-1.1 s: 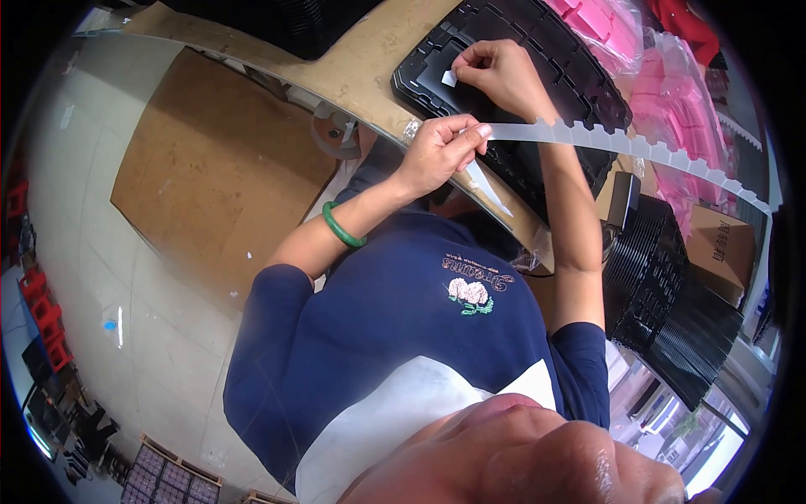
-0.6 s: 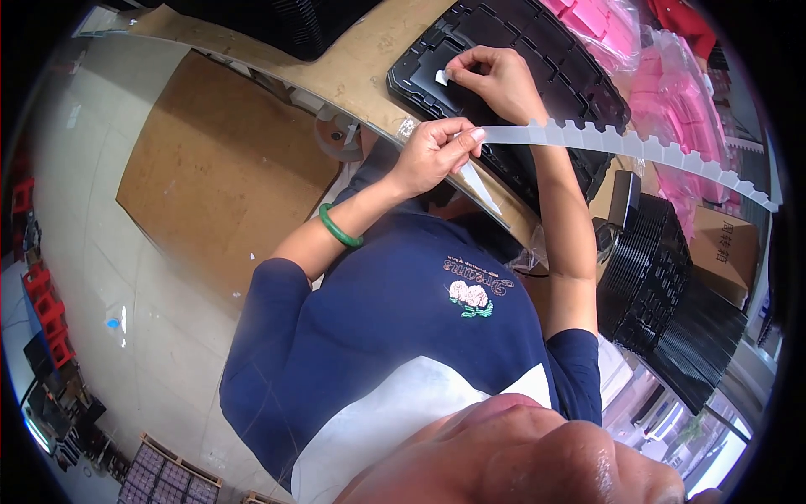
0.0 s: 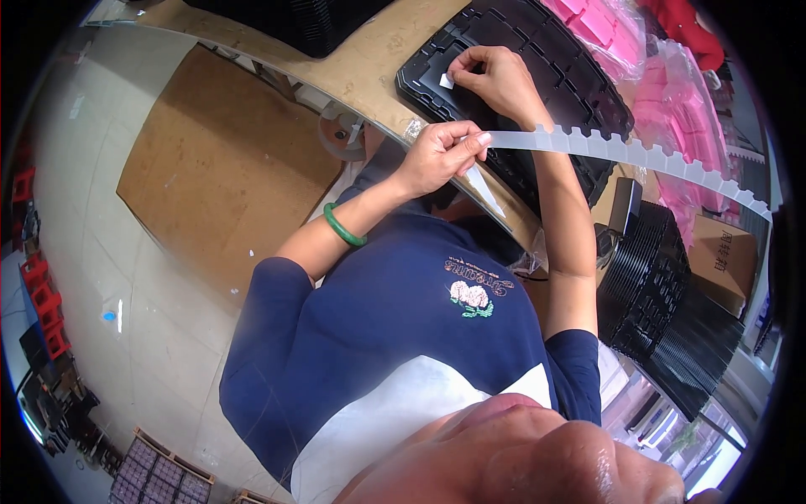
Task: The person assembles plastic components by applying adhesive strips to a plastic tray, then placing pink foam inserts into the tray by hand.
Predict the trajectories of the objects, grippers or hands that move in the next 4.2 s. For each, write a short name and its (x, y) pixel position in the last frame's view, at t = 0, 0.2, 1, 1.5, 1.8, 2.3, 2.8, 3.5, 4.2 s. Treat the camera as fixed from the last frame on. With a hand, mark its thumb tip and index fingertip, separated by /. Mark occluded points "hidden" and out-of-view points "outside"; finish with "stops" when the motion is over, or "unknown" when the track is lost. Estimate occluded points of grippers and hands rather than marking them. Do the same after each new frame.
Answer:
long white sticker backing strip: (604, 147) (604, 146) (615, 182) (603, 208) (620, 210) (622, 212) (622, 207) (620, 205) (619, 200)
small white adhesive tab: hidden hidden hidden (547, 184) (612, 132) (610, 116) (610, 116) hidden hidden
small white adhesive tab: hidden hidden hidden hidden hidden hidden hidden (551, 185) (575, 104)
left hand: (486, 137)/(481, 161) (485, 137)/(481, 160) (485, 162)/(473, 182) (492, 171)/(477, 192) (489, 175)/(474, 194) stops
right hand: (454, 76)/(459, 70) (450, 84)/(451, 80) (554, 177)/(544, 162) (559, 177)/(538, 172) (618, 138)/(614, 135) (616, 116)/(618, 117) (613, 115)/(615, 117) (594, 261)/(587, 248) (590, 105)/(582, 100)

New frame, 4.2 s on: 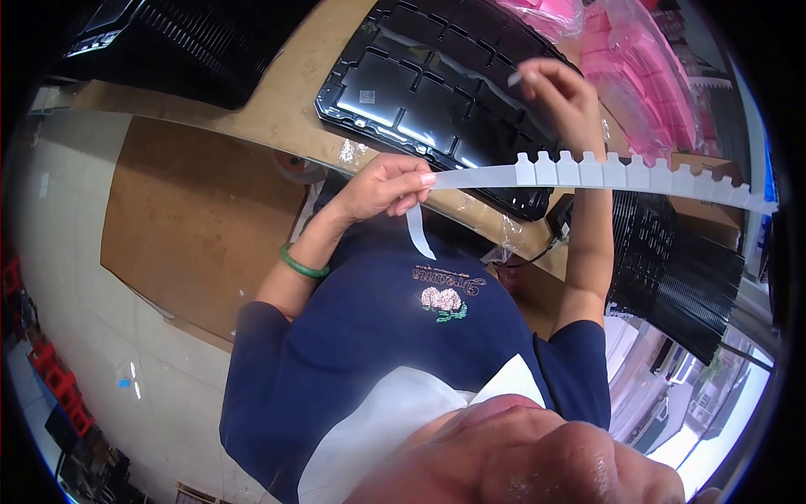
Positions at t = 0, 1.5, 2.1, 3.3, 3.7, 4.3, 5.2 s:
long white sticker backing strip: (579, 173) (573, 174) (568, 169) (577, 174) (575, 175) (581, 173) (706, 221)
small white adhesive tab: (514, 79) outside outside outside outside outside hidden
left hand: (430, 175)/(421, 199) (441, 176)/(431, 201) (438, 176)/(428, 200) (441, 171)/(432, 195) (441, 171)/(431, 195) (437, 166)/(428, 191) (507, 273)/(539, 244)
right hand: (529, 77)/(520, 73) outside outside outside outside outside (584, 170)/(565, 144)

